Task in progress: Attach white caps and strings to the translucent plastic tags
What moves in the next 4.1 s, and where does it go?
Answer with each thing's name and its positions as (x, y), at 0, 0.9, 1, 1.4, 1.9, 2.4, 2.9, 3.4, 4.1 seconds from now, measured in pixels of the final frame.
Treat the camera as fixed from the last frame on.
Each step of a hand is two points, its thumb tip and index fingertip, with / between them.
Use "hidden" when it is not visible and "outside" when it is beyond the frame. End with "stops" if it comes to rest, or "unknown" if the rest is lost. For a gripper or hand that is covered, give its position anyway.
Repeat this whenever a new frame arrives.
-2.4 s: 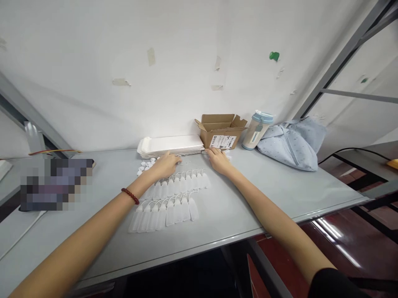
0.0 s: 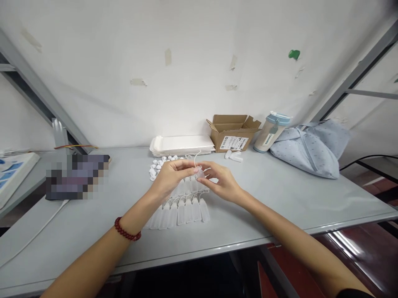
translucent plastic dropper bottle: (200, 173) (202, 168) (204, 167) (205, 169) (213, 187) (214, 211) (212, 209) stops
white cap with string: (197, 168) (200, 161) (202, 161) (205, 161) (212, 177) hidden hidden hidden (209, 199)
left hand: (199, 169)/(199, 166) (197, 174)/(204, 166) (199, 175)/(205, 166) (205, 180)/(209, 164) (214, 195)/(216, 176) (217, 222)/(218, 206) (216, 219)/(212, 206) (215, 220)/(211, 208) (178, 160)/(182, 160)
right hand: (199, 179)/(196, 165) (201, 174)/(201, 167) (202, 172)/(203, 166) (203, 169)/(204, 166) (221, 165)/(217, 178) (222, 197)/(223, 209) (220, 204)/(220, 209) (220, 205)/(222, 209) (238, 151)/(232, 149)

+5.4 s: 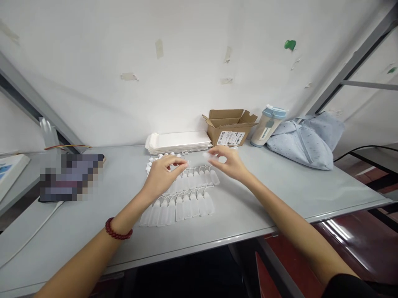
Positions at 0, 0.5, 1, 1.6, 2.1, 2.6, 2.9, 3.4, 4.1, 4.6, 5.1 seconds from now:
translucent plastic dropper bottle: (210, 156) (201, 169) (200, 171) (199, 171) (197, 168) (199, 169) (198, 172) (197, 171) (197, 170) (201, 177) (218, 196)
white cap with string: (186, 164) (193, 167) (195, 170) (195, 168) (193, 161) (194, 166) (194, 166) (194, 165) (195, 166) hidden hidden
left hand: (187, 164)/(188, 166) (193, 167)/(194, 169) (198, 172)/(197, 169) (197, 169)/(197, 172) (189, 162)/(183, 159) (195, 168)/(198, 170) (197, 169)/(198, 172) (195, 166)/(196, 171) (195, 168)/(196, 170) (203, 186)/(208, 167) (220, 209)/(222, 187)
right hand: (210, 159)/(208, 154) (201, 172)/(196, 167) (196, 176)/(194, 167) (192, 183)/(194, 168) (195, 176)/(196, 165) (193, 180)/(194, 164) (192, 182)/(194, 169) (193, 178)/(197, 168) (195, 177)/(195, 169) (197, 175)/(203, 171) (223, 194)/(223, 197)

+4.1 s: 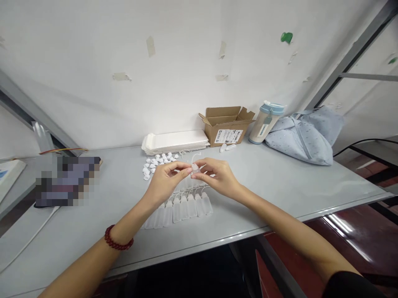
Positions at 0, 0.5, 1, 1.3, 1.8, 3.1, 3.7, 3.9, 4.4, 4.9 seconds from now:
translucent plastic dropper bottle: (195, 170) (199, 177) (216, 196) (216, 203) (214, 205) (214, 201) stops
translucent plastic dropper bottle: (231, 147) (231, 147) (231, 147) (231, 147) (231, 147) hidden (229, 150) (227, 151) (225, 151) (218, 155)
white cap with string: (193, 166) hidden hidden hidden hidden (211, 193) stops
left hand: (192, 169)/(193, 170) (201, 186)/(204, 167) (219, 209)/(219, 187) (219, 214)/(216, 198) (217, 212)/(215, 201) (182, 153)/(184, 153) (180, 152)/(181, 153) (181, 152)/(182, 152) (184, 151)/(183, 153) (184, 158)/(181, 157)
right hand: (191, 178)/(192, 170) (193, 175)/(200, 172) (220, 194)/(221, 197) (224, 204)/(225, 207) (221, 203)/(223, 205) (229, 153)/(220, 147) (234, 154)/(224, 147) (233, 154)/(224, 150) (228, 154)/(220, 150) (216, 157)/(210, 151)

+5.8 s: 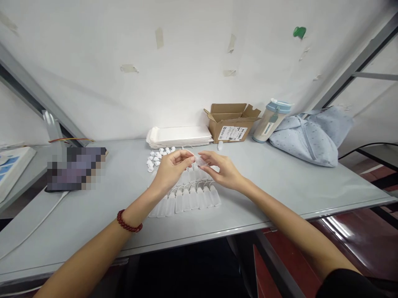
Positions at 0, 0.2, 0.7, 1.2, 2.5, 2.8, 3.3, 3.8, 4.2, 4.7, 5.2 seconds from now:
translucent plastic dropper bottle: (201, 161) (200, 161) (200, 164) (202, 161) (224, 194) (225, 200) (223, 198) stops
white cap with string: (193, 158) (195, 157) (197, 160) (199, 158) hidden hidden hidden (219, 187) stops
white cap with string: hidden hidden hidden hidden hidden hidden hidden hidden hidden (176, 151) (184, 156)
left hand: (195, 158)/(195, 158) (196, 158)/(196, 159) (200, 162)/(204, 162) (200, 162)/(199, 157) (227, 204)/(227, 189) (227, 208)/(225, 195) (224, 205)/(222, 193) (183, 152)/(185, 153) (181, 151)/(188, 148) (178, 150)/(179, 151) (184, 154)/(184, 152)
right hand: (202, 167)/(196, 155) (201, 168)/(196, 155) (198, 172)/(196, 159) (199, 169)/(197, 157) (226, 191)/(225, 190) (231, 194)/(232, 196) (228, 195)/(229, 197) (228, 150)/(224, 144) (228, 151)/(218, 143) (230, 150)/(221, 147) (218, 150)/(215, 148)

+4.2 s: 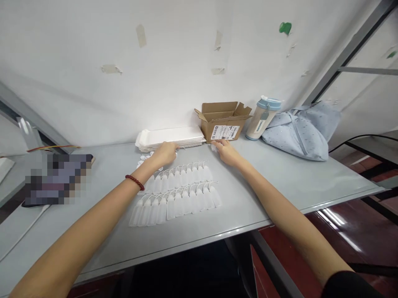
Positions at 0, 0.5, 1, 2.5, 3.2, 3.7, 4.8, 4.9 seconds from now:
translucent plastic dropper bottle: (213, 147) (217, 149) (214, 152) (187, 170) (201, 152) (200, 154) (185, 169) (186, 169)
white cap with string: hidden (166, 155) (174, 159) (184, 167) (198, 148) (197, 150) (182, 168) (182, 169)
left hand: (173, 153)/(180, 150) (169, 154)/(170, 154) (174, 157)/(174, 155) (189, 169)/(191, 169) (179, 151)/(183, 151) (182, 151)/(184, 152) (184, 168)/(184, 174) (184, 169)/(183, 173)
right hand: (221, 151)/(211, 143) (224, 150)/(214, 147) (211, 151)/(207, 148) (187, 176)/(185, 166) (198, 156)/(198, 151) (197, 157)/(196, 152) (192, 171)/(181, 168) (192, 171)/(183, 165)

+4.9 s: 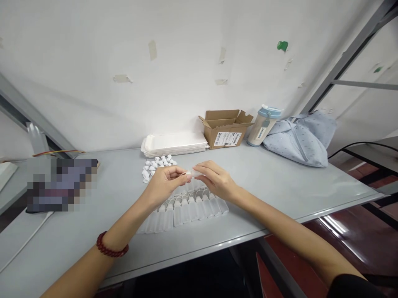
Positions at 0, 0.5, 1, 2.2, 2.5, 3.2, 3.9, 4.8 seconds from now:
translucent plastic dropper bottle: (197, 174) (198, 174) (197, 175) (198, 174) (198, 175) (199, 178) (198, 173) (208, 155)
white cap with string: (190, 174) (191, 173) (190, 175) (191, 175) (192, 175) (192, 176) (192, 173) (203, 153)
left hand: (192, 174)/(190, 178) (193, 175)/(194, 172) (193, 178)/(195, 174) (194, 177)/(195, 174) (194, 175)/(193, 186) (195, 176)/(190, 193) (190, 173)/(191, 173) (164, 172)/(167, 172)
right hand: (199, 176)/(191, 171) (200, 176)/(192, 171) (200, 177)/(193, 172) (200, 177)/(193, 172) (201, 179)/(194, 173) (198, 182)/(196, 176) (199, 176)/(196, 175) (216, 158)/(209, 159)

